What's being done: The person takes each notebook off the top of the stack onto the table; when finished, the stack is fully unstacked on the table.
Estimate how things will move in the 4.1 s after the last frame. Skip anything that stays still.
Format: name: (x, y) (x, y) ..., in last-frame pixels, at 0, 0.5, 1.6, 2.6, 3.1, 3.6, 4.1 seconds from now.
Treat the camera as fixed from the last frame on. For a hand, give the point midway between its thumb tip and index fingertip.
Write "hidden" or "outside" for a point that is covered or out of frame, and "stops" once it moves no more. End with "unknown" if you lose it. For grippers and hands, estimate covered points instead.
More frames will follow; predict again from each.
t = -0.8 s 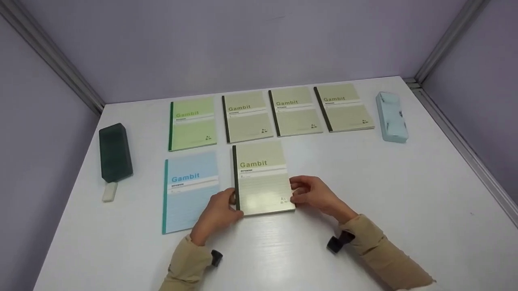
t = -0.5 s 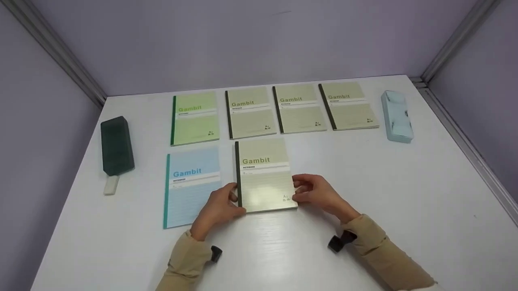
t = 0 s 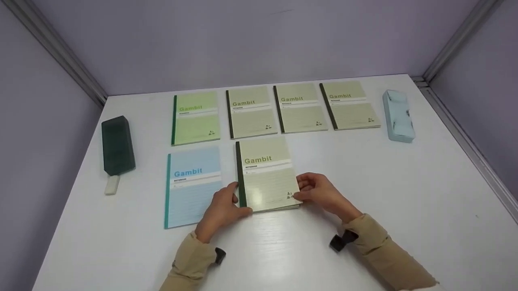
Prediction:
beige Gambit notebook with black spine: (268, 172) (264, 171) (284, 163) (325, 159) (327, 165) stops
right hand: (295, 188) (293, 184) (312, 168) (355, 170) (355, 181) (355, 179) (304, 192)

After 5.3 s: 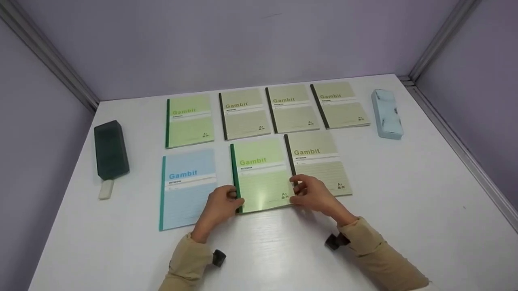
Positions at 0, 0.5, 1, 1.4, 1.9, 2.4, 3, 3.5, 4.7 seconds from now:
green Gambit notebook with green spine: (262, 174) (263, 172) (266, 170) (270, 171) (279, 170) (307, 154) (354, 141) (387, 154) (370, 166)
right hand: (291, 190) (291, 188) (293, 181) (296, 178) (308, 170) (336, 154) (383, 148) (420, 162) (402, 181)

